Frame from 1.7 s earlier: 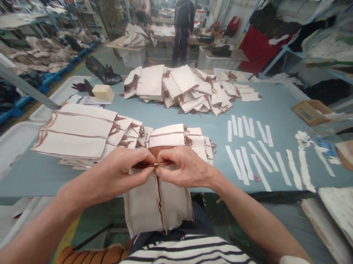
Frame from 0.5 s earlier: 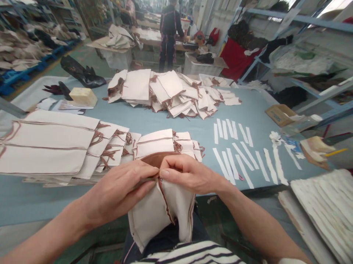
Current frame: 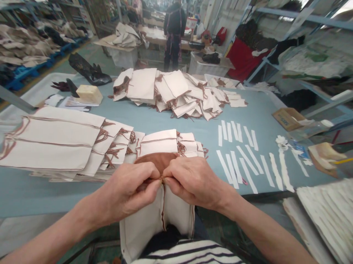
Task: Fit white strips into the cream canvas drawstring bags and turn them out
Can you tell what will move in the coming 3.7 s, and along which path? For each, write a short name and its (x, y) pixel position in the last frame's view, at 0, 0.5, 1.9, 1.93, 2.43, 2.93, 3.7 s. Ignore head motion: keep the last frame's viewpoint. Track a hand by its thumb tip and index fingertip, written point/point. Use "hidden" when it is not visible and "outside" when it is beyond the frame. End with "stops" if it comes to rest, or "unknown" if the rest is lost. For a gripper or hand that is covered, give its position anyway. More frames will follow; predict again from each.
cream canvas drawstring bag: (158, 211) (156, 207) (134, 215) (133, 216) (138, 219) (152, 214) (150, 209)
left hand: (155, 176)/(150, 189) (155, 175)/(152, 187) (149, 178)/(134, 183) (148, 178)/(135, 184) (147, 179)/(139, 186) (157, 176)/(152, 185) (144, 167)/(141, 181)
right hand: (164, 176)/(168, 185) (167, 172)/(165, 182) (150, 163)/(156, 170) (150, 163)/(156, 170) (154, 166)/(157, 173) (156, 173)/(162, 175) (145, 167)/(151, 162)

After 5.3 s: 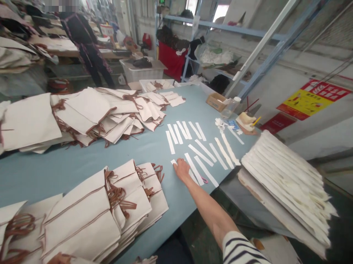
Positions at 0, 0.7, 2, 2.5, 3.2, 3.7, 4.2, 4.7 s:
long white strip: (174, 164) (94, 228) hidden hidden hidden hidden hidden hidden
right hand: (174, 164)/(177, 161) (134, 197)/(142, 194) unknown

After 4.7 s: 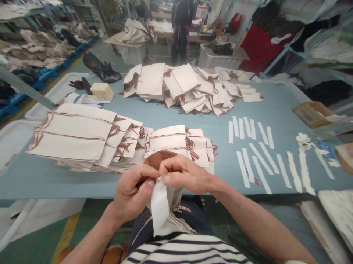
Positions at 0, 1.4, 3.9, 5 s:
cream canvas drawstring bag: (168, 189) (163, 191) (74, 136) (74, 136)
cream canvas drawstring bag: (167, 140) (167, 140) (167, 140) (171, 146)
long white strip: (159, 207) (169, 217) hidden hidden
left hand: (151, 177)/(159, 179) (158, 178)/(151, 199) unknown
right hand: (159, 181)/(171, 183) (169, 185)/(169, 193) (183, 148)/(185, 147) (178, 162)/(183, 148)

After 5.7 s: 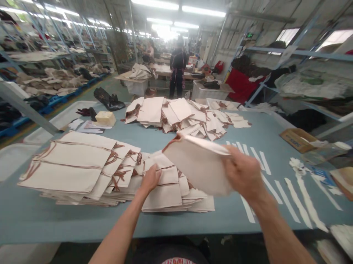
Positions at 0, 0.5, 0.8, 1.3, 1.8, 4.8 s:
cream canvas drawstring bag: (201, 163) (227, 202) (217, 212) (221, 256) outside hidden
short white strip: (229, 145) (229, 145) (229, 145) (229, 145) (229, 145) (222, 144)
left hand: (163, 168)/(161, 163) (181, 180)/(181, 173) (196, 201)/(197, 201) (200, 236)/(196, 254) (199, 251)/outside unknown
right hand: (220, 154)/(215, 154) (242, 192)/(231, 190) (232, 207)/(222, 206) (210, 241)/(213, 231) (193, 253)/(202, 248) (225, 146)/(223, 147)

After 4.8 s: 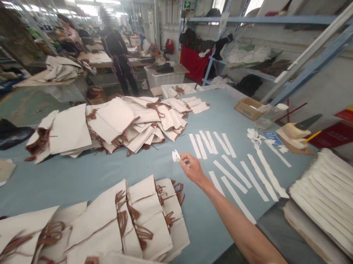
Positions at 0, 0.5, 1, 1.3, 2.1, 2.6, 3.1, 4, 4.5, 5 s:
right hand: (180, 159)/(179, 161) outside unknown

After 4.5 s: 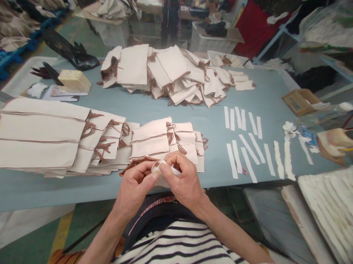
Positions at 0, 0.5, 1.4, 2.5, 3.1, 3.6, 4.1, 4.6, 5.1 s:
cream canvas drawstring bag: (157, 180) (157, 184) (164, 192) (174, 224) (162, 220) (163, 224) (170, 213) (167, 239) (176, 246)
short white strip: (161, 169) (159, 173) (168, 190) (172, 252) outside (147, 260) hidden hidden hidden
left hand: (161, 171)/(164, 166) (155, 172)/(160, 175) (157, 179)/(164, 183) (151, 212)/(164, 218) (168, 231)/(147, 249) (139, 218)/(114, 245) (157, 193)/(156, 188) (171, 204)/(160, 210) (169, 204)/(167, 213)
right hand: (162, 164)/(167, 171) (159, 169)/(163, 174) (161, 169)/(165, 179) (163, 209)/(167, 212) (168, 244)/(175, 237) (177, 219)/(188, 201) (158, 200)/(171, 187) (169, 221)/(177, 206) (182, 202)/(183, 207)

